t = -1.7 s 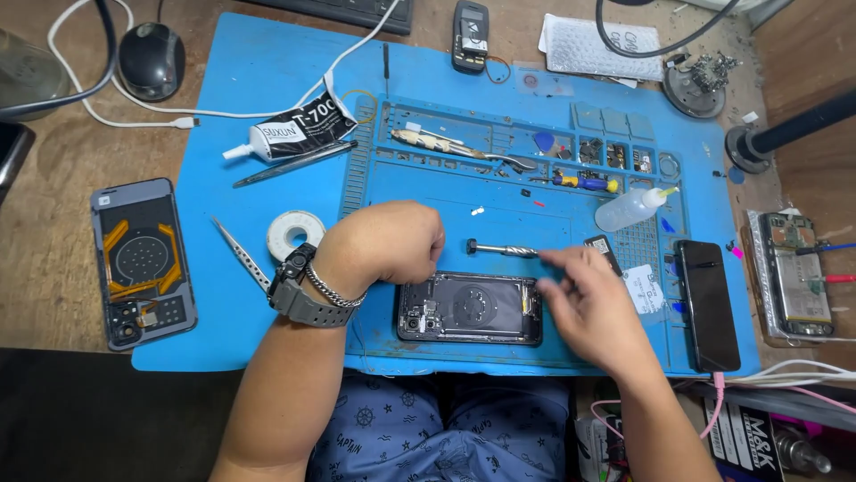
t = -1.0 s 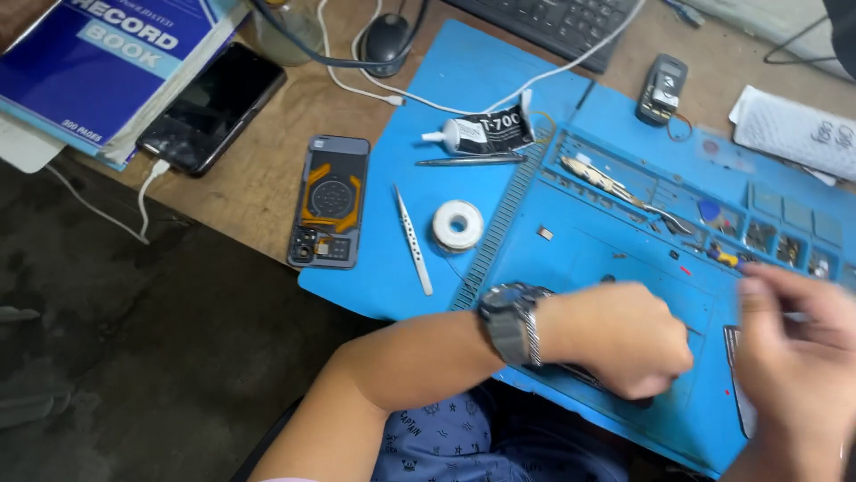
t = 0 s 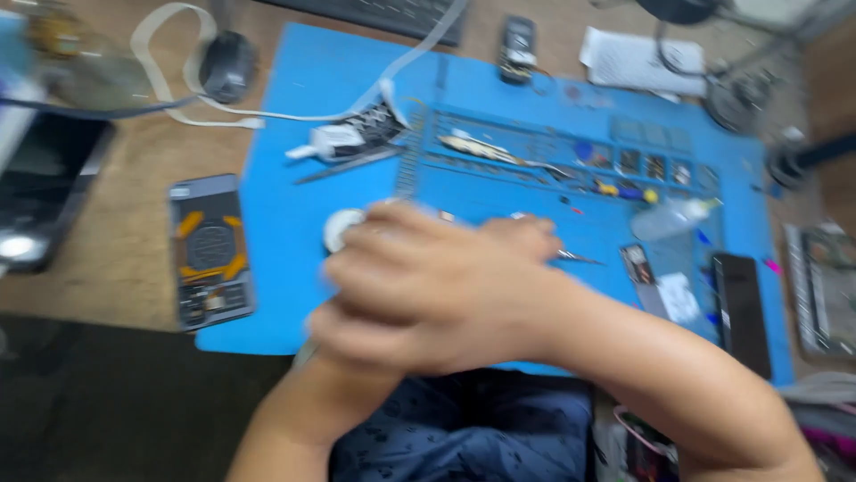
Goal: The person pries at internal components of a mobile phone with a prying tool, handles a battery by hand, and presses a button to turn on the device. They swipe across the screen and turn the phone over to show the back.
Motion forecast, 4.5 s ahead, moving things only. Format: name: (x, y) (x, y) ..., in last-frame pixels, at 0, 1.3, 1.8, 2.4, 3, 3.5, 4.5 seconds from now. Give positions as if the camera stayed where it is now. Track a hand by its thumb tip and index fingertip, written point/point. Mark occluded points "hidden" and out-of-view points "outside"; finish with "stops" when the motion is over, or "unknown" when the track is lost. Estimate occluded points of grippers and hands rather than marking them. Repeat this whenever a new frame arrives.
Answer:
silver perforated tweezers: hidden hidden hidden hidden (596, 352) (585, 346) (608, 284)
left hand: (553, 264)/(560, 242) (553, 345)/(555, 285) (556, 345)/(552, 283) (564, 337)/(563, 293) (561, 324)/(548, 327) (566, 332)/(552, 320) (550, 297)/(559, 317)
right hand: (331, 324)/(344, 316) (599, 324)/(567, 317) (605, 324)/(577, 316) (624, 348)/(610, 324) (612, 365)/(590, 341) (598, 364)/(585, 334) (615, 301)/(613, 286)

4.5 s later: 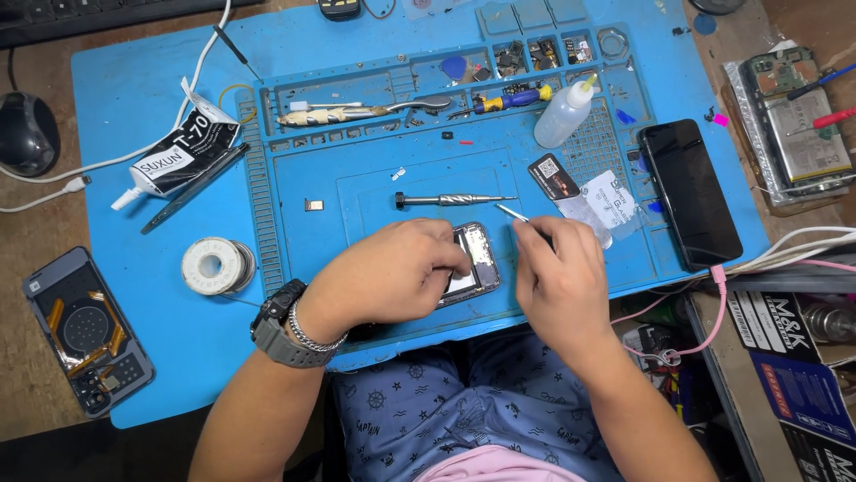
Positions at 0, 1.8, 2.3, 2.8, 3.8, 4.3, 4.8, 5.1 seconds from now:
black smartphone with back cover removed: (428, 276) (370, 240) (389, 249) (419, 262) (414, 287) (403, 286) stops
metal prying tool with tape-wrapped handle: (361, 112) (361, 112) (361, 112) (361, 112) (361, 112) (361, 112) (352, 112) (342, 96)
left hand: (440, 266)/(461, 282) (350, 248)/(363, 240) unknown
right hand: (526, 239)/(516, 225) outside outside (832, 369)/(827, 373) (664, 373)/(655, 348) (435, 291)/(436, 279) (341, 117)/(334, 105) (328, 101)/(321, 91)

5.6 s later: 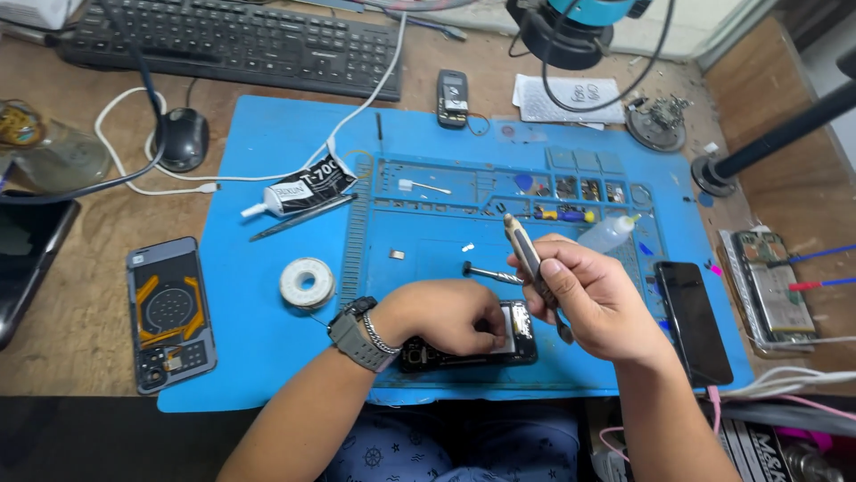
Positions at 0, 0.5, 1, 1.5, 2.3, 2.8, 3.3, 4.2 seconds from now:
metal prying tool with tape-wrapped handle: (538, 274) (585, 360) (587, 336) (589, 334) (590, 333) (598, 331) (623, 327) (606, 327)
left hand: (500, 345)/(498, 349) (495, 359)/(502, 338) (506, 362)/(514, 317) (509, 360)/(515, 311) (508, 359)/(513, 315) (511, 361)/(517, 317) (517, 356)/(518, 322) (469, 332)/(458, 304)
right hand: (547, 260)/(513, 276) (585, 371)/(550, 344) (539, 349)/(528, 337) (541, 347)/(527, 340) (541, 343)/(528, 338) (541, 341)/(532, 339) (599, 311)/(590, 288) (522, 359)/(518, 339)

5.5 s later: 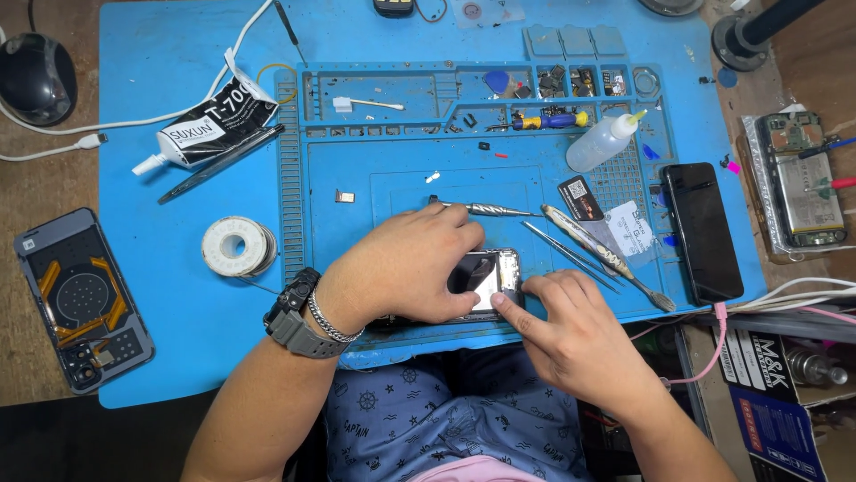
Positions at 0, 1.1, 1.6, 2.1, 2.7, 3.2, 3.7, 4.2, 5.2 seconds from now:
black smartphone with back cover removed: (448, 289) (435, 287) (461, 213) (448, 174) (472, 191) stops
left hand: (474, 299)/(470, 255) (446, 239)/(431, 217) (315, 129)/(393, 97) (397, 120)/(391, 63) (403, 147)/(436, 128) (406, 152)/(435, 138) (411, 149)/(431, 123) stops
right hand: (529, 319)/(492, 296) (461, 322)/(462, 283) (489, 266)/(466, 193) (495, 162)/(415, 160) (524, 181)/(430, 178) (523, 182)/(427, 179) (520, 190)/(444, 190) stops

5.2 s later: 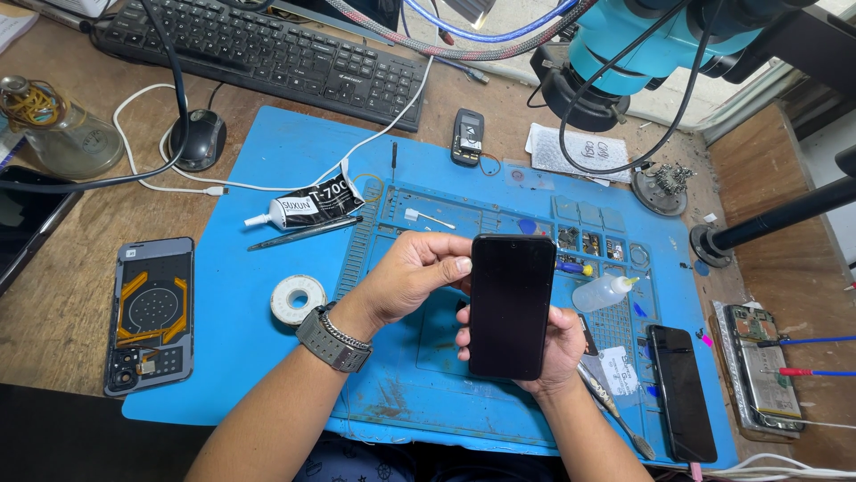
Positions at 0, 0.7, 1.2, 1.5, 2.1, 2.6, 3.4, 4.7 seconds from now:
black smartphone with back cover removed: (511, 307) (510, 307) (510, 307) (511, 307) (510, 307) (511, 307) (498, 265) (477, 340)
left hand: (472, 262)/(490, 249) (471, 263)/(489, 251) (471, 263)/(489, 252) (472, 264)/(490, 251) (471, 263)/(490, 250) (475, 264)/(494, 248) (546, 381)/(560, 289) (417, 223)/(460, 203)
right hand: (551, 314)/(498, 301) (551, 315)/(492, 298) (551, 317)/(486, 296) (553, 317)/(485, 296) (551, 317)/(485, 295) (550, 311)/(491, 289) (528, 287)/(473, 275) (519, 326)/(443, 328)

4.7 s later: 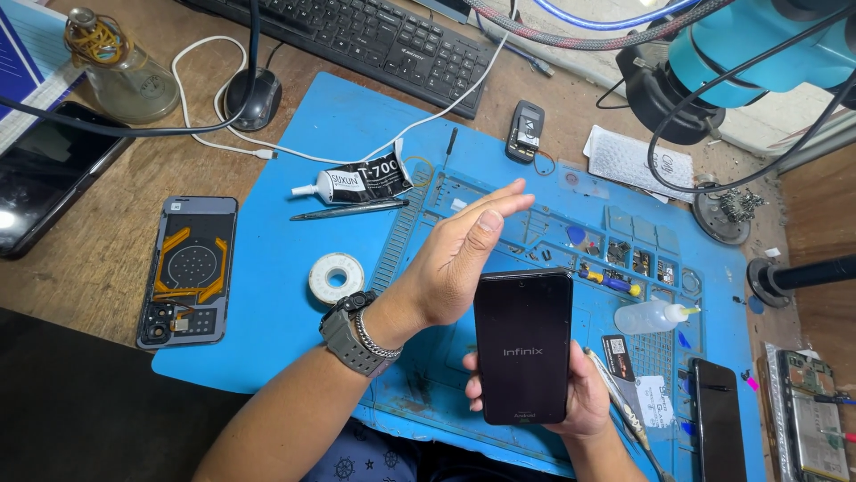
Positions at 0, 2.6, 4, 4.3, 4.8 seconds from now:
black smartphone with back cover removed: (523, 347) (469, 223) (469, 236) stops
left hand: (493, 216)/(533, 200) (457, 169)/(497, 202) (439, 169)/(503, 196) (442, 172)/(496, 196) (445, 174)/(498, 200)
right hand: (572, 340)/(486, 328) (455, 288)/(469, 291) (471, 316)/(497, 288) (468, 311)/(462, 298) (472, 311)/(469, 293)

